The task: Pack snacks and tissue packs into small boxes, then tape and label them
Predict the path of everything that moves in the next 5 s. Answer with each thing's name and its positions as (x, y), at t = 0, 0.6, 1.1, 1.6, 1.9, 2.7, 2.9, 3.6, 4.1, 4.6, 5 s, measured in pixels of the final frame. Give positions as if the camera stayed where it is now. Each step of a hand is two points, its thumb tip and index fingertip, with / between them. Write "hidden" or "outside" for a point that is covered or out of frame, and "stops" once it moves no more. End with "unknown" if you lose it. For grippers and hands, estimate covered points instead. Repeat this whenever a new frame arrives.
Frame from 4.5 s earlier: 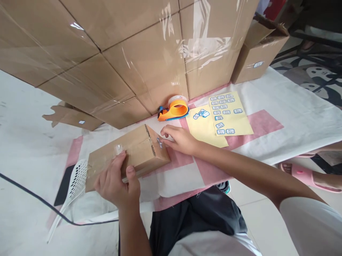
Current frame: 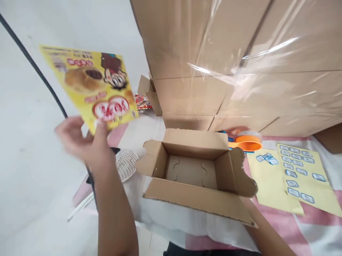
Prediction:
small cardboard box: hidden (195, 188) (203, 180) (210, 172) (209, 177) (201, 169) (208, 175) (196, 175) stops
orange and blue tape dispenser: (245, 142) (245, 142) (245, 142) (245, 142) (245, 142) (250, 140) (282, 147) (332, 181) (294, 192) (247, 142) (244, 144)
strip of clear tape: hidden hidden hidden hidden hidden hidden hidden hidden hidden (258, 224) (263, 237)

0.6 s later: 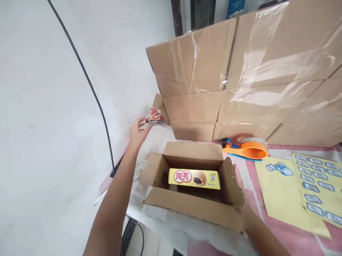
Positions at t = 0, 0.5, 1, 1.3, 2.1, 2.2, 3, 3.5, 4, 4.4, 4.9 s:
small cardboard box: (192, 183) (201, 177) (208, 172) (207, 177) (203, 171) (207, 176) (196, 174) stops
orange and blue tape dispenser: (248, 149) (248, 149) (248, 149) (248, 149) (253, 146) (282, 152) (334, 186) (297, 198) (251, 148) (248, 150) (248, 150)
strip of clear tape: hidden hidden hidden hidden hidden hidden hidden hidden (241, 212) (244, 223) (222, 209)
left hand: (152, 126)/(149, 124) (161, 125)/(158, 127) (175, 186)/(163, 157) (176, 166)/(174, 147) (204, 185)/(195, 170) (219, 181)/(211, 174) (322, 232)/(307, 207) outside/(303, 238) (247, 218)/(226, 212) (239, 224)/(219, 218) (210, 210)/(200, 203)

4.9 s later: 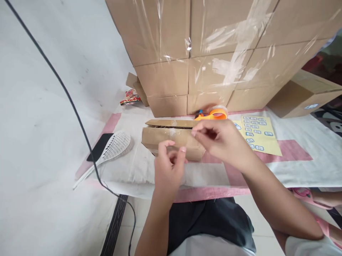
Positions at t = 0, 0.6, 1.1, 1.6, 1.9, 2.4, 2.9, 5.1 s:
small cardboard box: (172, 139) (176, 140) (180, 133) (176, 132) (176, 132) (176, 132) (176, 132) hidden
yellow sheet with rows of labels: (259, 134) (259, 134) (259, 134) (258, 133) (253, 134) (262, 134) (269, 141) (272, 131)
small blue-edged label: hidden hidden hidden hidden hidden hidden (257, 141) (205, 144)
strip of clear tape: (188, 140) (170, 133) (180, 124) stops
left hand: (181, 147)/(174, 146) (170, 141)/(172, 134) (177, 141)/(179, 131) (256, 176)/(258, 160) (249, 153)/(248, 148) (250, 148)/(247, 142) (258, 141)/(253, 139) unknown
right hand: (193, 133)/(194, 141) (174, 128)/(174, 131) (221, 124)/(221, 125) (268, 149)/(281, 146) (267, 148)/(269, 143) (276, 154)/(283, 148) (273, 155)/(261, 155) (206, 143)/(207, 145)

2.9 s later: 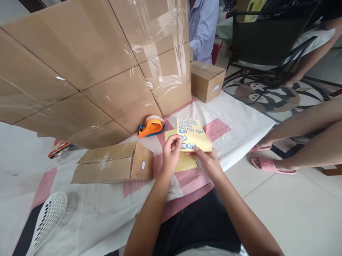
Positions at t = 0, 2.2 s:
yellow sheet with rows of labels: (191, 134) (183, 128)
small blue-edged label: (183, 138) (145, 162)
right hand: (195, 146)/(192, 148) (144, 161)/(148, 162)

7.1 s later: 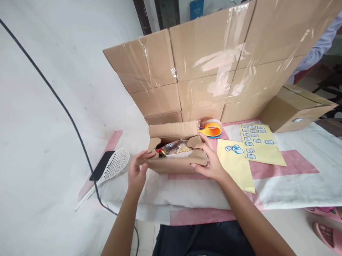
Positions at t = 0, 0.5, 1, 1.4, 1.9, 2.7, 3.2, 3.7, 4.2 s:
orange and blue tape dispenser: (211, 129) (211, 129) (209, 130) (222, 124) (248, 134) (237, 146) (229, 149) (219, 128) (219, 128)
strip of clear tape: hidden hidden hidden hidden hidden hidden (240, 168) (225, 169) (213, 155)
left hand: (145, 167)/(146, 152) (164, 155)/(170, 149) (177, 166)/(172, 150) (186, 159)/(184, 150) (234, 160)/(236, 163) (242, 165)/(226, 170) (242, 166)/(223, 171) (221, 172)/(215, 179) (182, 166)/(177, 163)
right hand: (190, 165)/(194, 148) (190, 166)/(190, 149) (206, 129)/(206, 131) (224, 127)/(222, 135) (253, 142)/(249, 151) (246, 131)/(249, 144) (230, 138)/(237, 148) (220, 136)/(220, 138) (215, 149)/(217, 158)

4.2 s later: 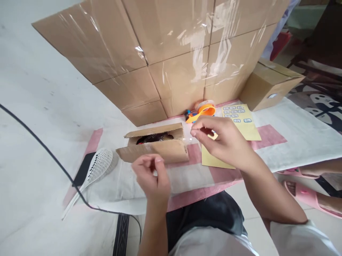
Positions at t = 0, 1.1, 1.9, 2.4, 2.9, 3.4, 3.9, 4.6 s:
yellow sheet with rows of labels: (240, 122) (240, 122) (239, 120) (240, 122) (236, 122) (236, 126) (232, 131) (238, 129)
strip of clear tape: (188, 139) (153, 144) (153, 142) stops
left hand: (160, 156)/(155, 153) (149, 150)/(147, 136) (181, 145)/(179, 136) (223, 156)/(215, 141) (234, 145)/(230, 131) (233, 135)/(220, 120) (223, 128)/(212, 118) (232, 133)/(237, 133)
right hand: (189, 133)/(193, 142) (153, 132)/(158, 138) (227, 142)/(237, 134) (241, 140)/(257, 131) (248, 132)/(254, 124) (247, 146)/(237, 137) (259, 137)/(239, 136) (242, 141)/(245, 152)

